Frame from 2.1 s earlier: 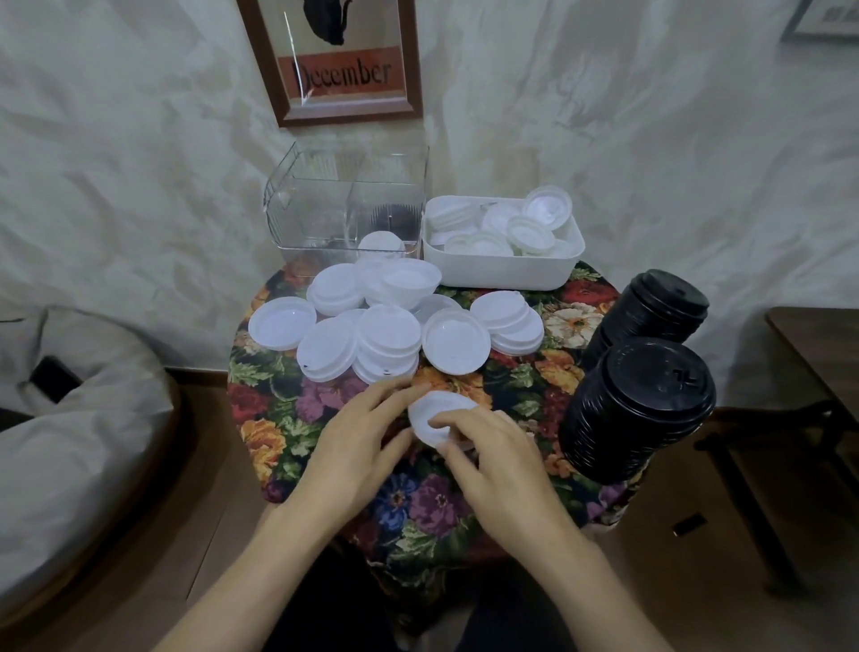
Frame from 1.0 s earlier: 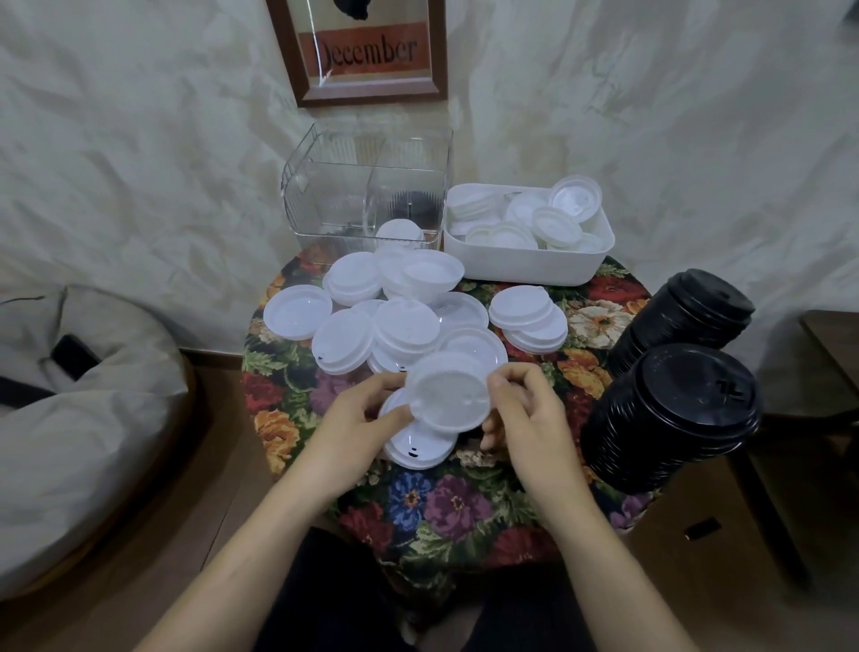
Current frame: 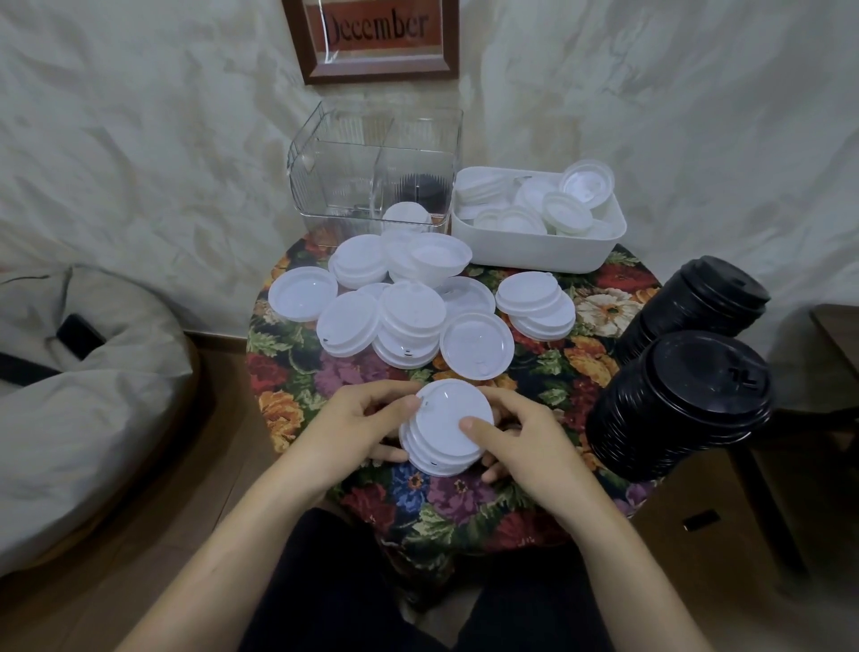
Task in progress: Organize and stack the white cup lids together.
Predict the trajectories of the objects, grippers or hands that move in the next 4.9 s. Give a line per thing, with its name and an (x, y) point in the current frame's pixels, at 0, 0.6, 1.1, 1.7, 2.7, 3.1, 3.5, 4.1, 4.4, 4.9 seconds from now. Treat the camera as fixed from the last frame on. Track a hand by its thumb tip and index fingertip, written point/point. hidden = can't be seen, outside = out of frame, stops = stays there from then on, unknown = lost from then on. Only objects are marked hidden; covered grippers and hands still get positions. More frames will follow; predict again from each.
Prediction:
white cup lid: (438, 444) (440, 445) (444, 444) (438, 438) (437, 436) (440, 438) (445, 441) (445, 441) (446, 440) (449, 430)
white cup lid: (451, 418) (443, 426) (444, 427) (440, 421) (433, 422) (433, 427) hidden hidden hidden hidden
white cup lid: (476, 345) (476, 345) (476, 345) (490, 348) (465, 408) (461, 413) (446, 419) (446, 420) (447, 419) (449, 409)
left hand: (411, 398)/(428, 387) (411, 407)/(423, 388) (437, 459)/(438, 384) (430, 451)/(429, 384) (439, 448)/(422, 366) (438, 448)/(419, 380) (442, 461)/(408, 371) (421, 451)/(404, 374) (422, 458)/(415, 384) (425, 442)/(418, 370)
right hand: (461, 418)/(459, 392) (436, 469)/(462, 374) (479, 398)/(471, 373) (485, 379)/(485, 379) (462, 411)/(485, 378) (450, 452)/(475, 367) (424, 455)/(472, 382) (450, 459)/(458, 380) (442, 463)/(459, 393) (448, 445)/(464, 371)

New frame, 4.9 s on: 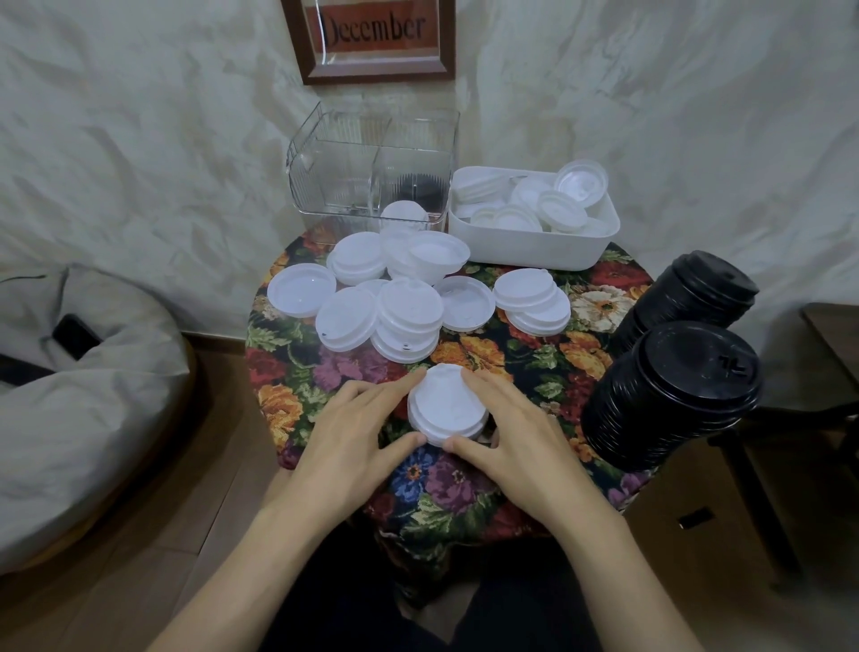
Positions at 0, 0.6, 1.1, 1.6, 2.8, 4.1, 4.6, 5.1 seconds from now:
white cup lid: (447, 422) (454, 414) (459, 405) (466, 407) hidden hidden hidden hidden
white cup lid: (447, 401) (454, 394) (461, 385) (469, 393) hidden hidden hidden hidden
white cup lid: (409, 305) (409, 305) (412, 306) (445, 357) (461, 384) (465, 398) hidden hidden
short stack of white cup lids: (404, 343) (404, 343) (404, 343) (404, 343) (404, 343) (467, 360) (472, 367) (472, 375)
left hand: (423, 434)/(416, 364) (435, 416)/(426, 361) (417, 333)/(398, 285) (449, 393)/(430, 333) (454, 395)/(441, 345) (434, 390)/(446, 368) (462, 399)/(443, 334) (450, 410)/(451, 342)
right hand: (446, 436)/(462, 365) (444, 427)/(466, 357) (453, 415)/(474, 349) (452, 416)/(497, 334) (460, 412)/(495, 342) (455, 419)/(491, 340) (457, 416)/(501, 334) (459, 412)/(488, 342)

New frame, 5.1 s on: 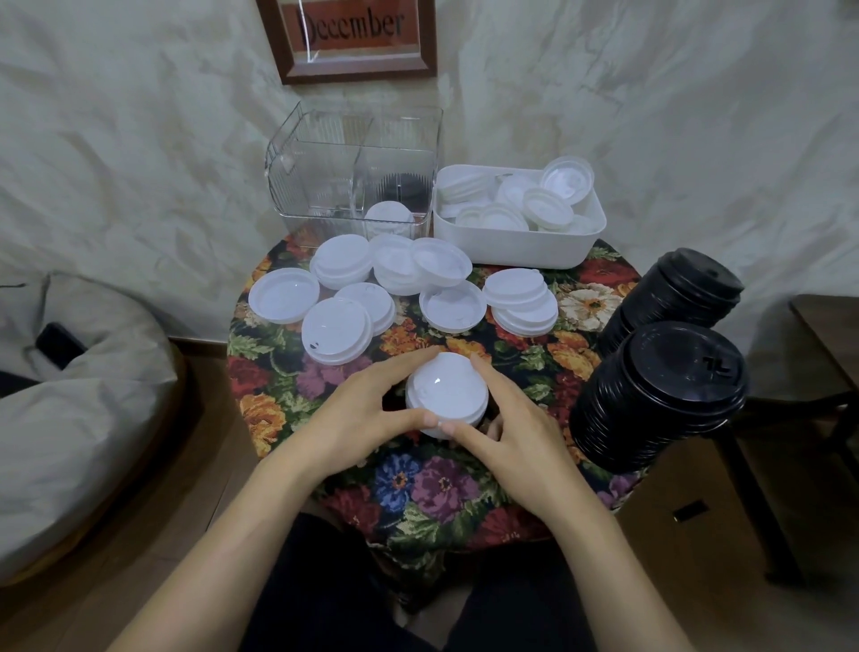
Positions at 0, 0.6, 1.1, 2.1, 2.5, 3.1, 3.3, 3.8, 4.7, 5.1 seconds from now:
left hand: (435, 416)/(436, 347) (437, 409)/(428, 342) (442, 414)/(429, 341) (445, 412)/(422, 363) (445, 414)/(420, 369) (425, 394)/(418, 369) (427, 395)/(417, 337) (435, 404)/(420, 341) (446, 417)/(418, 340) (437, 403)/(425, 346)
right hand: (443, 419)/(473, 345) (446, 412)/(468, 340) (463, 389)/(483, 340) (448, 403)/(473, 354) (455, 407)/(468, 361) (461, 403)/(463, 368) (454, 409)/(461, 367) (451, 412)/(456, 369) (453, 397)/(465, 362) (445, 406)/(460, 362)

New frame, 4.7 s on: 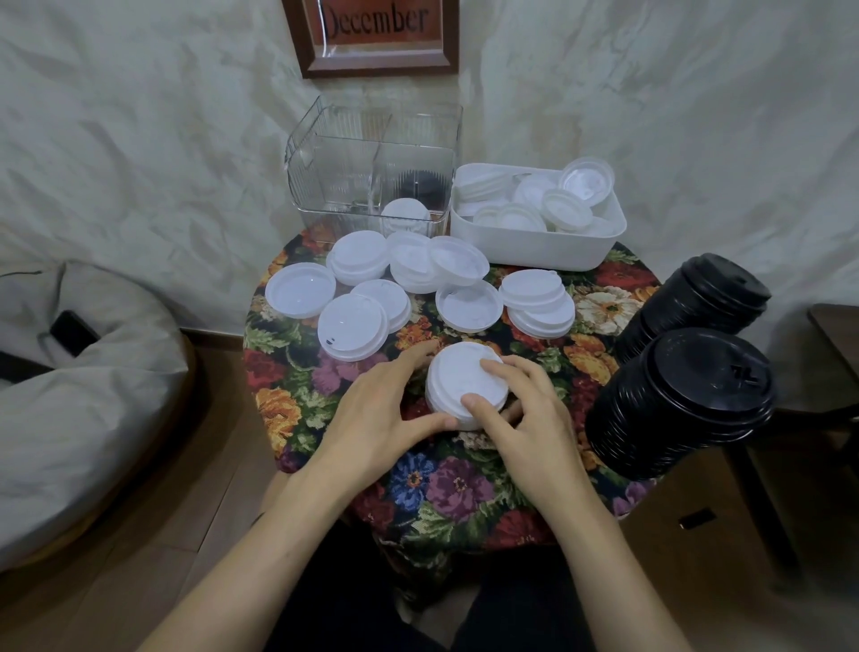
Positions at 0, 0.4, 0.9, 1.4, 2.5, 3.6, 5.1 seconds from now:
white cup lid: (353, 325) (353, 325) (353, 325) (358, 325) (459, 375) (461, 375) hidden
white cup lid: (384, 302) (384, 302) (384, 302) (384, 302) (384, 302) (383, 312) (460, 372)
left hand: (463, 417)/(435, 338) (455, 403)/(442, 345) (405, 366)/(401, 342) (367, 352)/(344, 319) (446, 399)/(442, 335) (383, 334)/(375, 334) (451, 414)/(434, 333)
right hand: (470, 397)/(482, 363) (462, 406)/(477, 362) (464, 412)/(477, 365) (460, 414)/(474, 368) (463, 403)/(486, 341) (458, 413)/(478, 347) (460, 406)/(483, 342)

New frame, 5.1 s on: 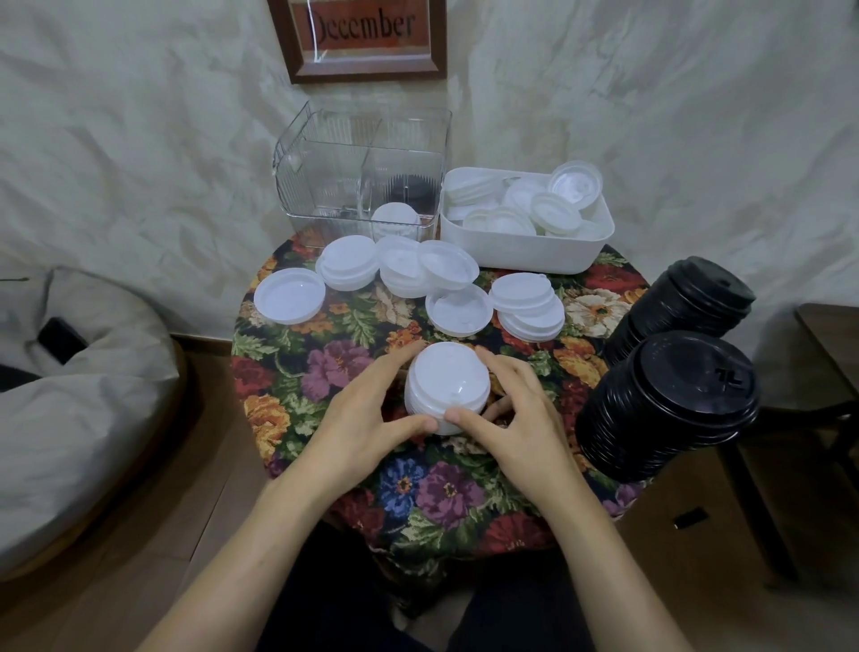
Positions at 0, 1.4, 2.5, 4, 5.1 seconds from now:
white cup lid: (290, 294) (292, 295) (451, 360) (451, 371) (454, 372)
white cup lid: (459, 309) (459, 309) (459, 309) (459, 309) (415, 308)
left hand: (440, 420)/(423, 339) (294, 328)/(290, 320) (414, 356)/(418, 341) (423, 374)/(429, 347) (380, 306)/(389, 309)
right hand: (449, 411)/(471, 347) (448, 409)/(480, 342) (446, 411)/(491, 334) (440, 404)/(459, 339) (441, 406)/(472, 339)

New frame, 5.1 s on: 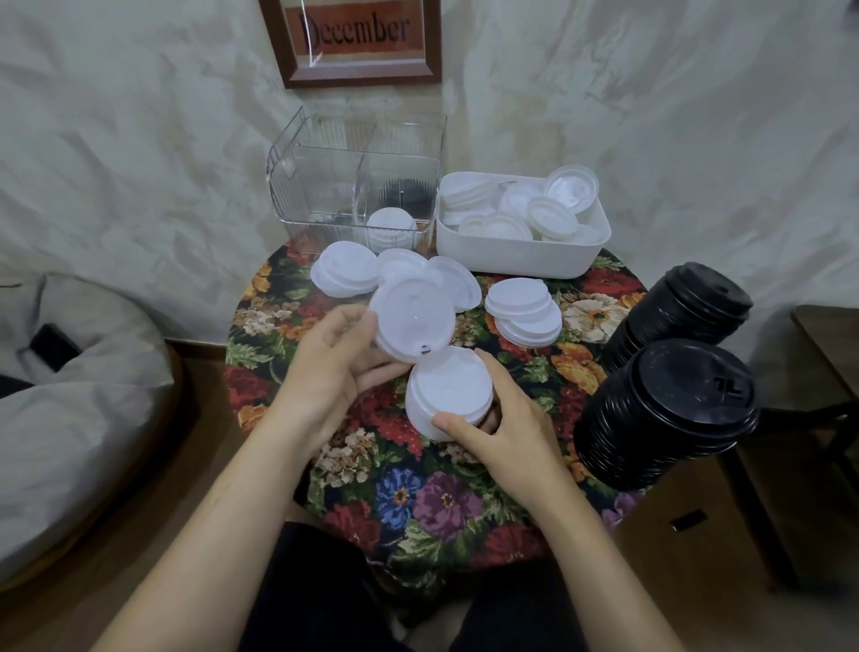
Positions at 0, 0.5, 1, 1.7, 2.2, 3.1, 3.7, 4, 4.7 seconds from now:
white cup lid: (411, 317) (415, 365) (448, 371) (453, 378) (454, 378) (456, 389) hidden hidden hidden
white cup lid: (455, 281) (455, 281) (455, 281) (455, 281) (458, 281) (436, 336) (457, 362) (460, 370) (451, 369)
left hand: (375, 315)/(385, 318) (400, 347)/(407, 326) (444, 365)/(428, 339) (441, 365)/(444, 339) (444, 304)/(452, 266) (401, 300)/(410, 331) (426, 344)/(437, 331) (430, 343)/(442, 335) (426, 355)/(439, 337)
right hand: (438, 415)/(469, 347) (437, 415)/(466, 349) (438, 422)/(480, 333) (437, 412)/(478, 330) (437, 409)/(471, 336) (439, 412)/(473, 336) (438, 417)/(492, 333) (438, 417)/(481, 333) (445, 403)/(472, 331)

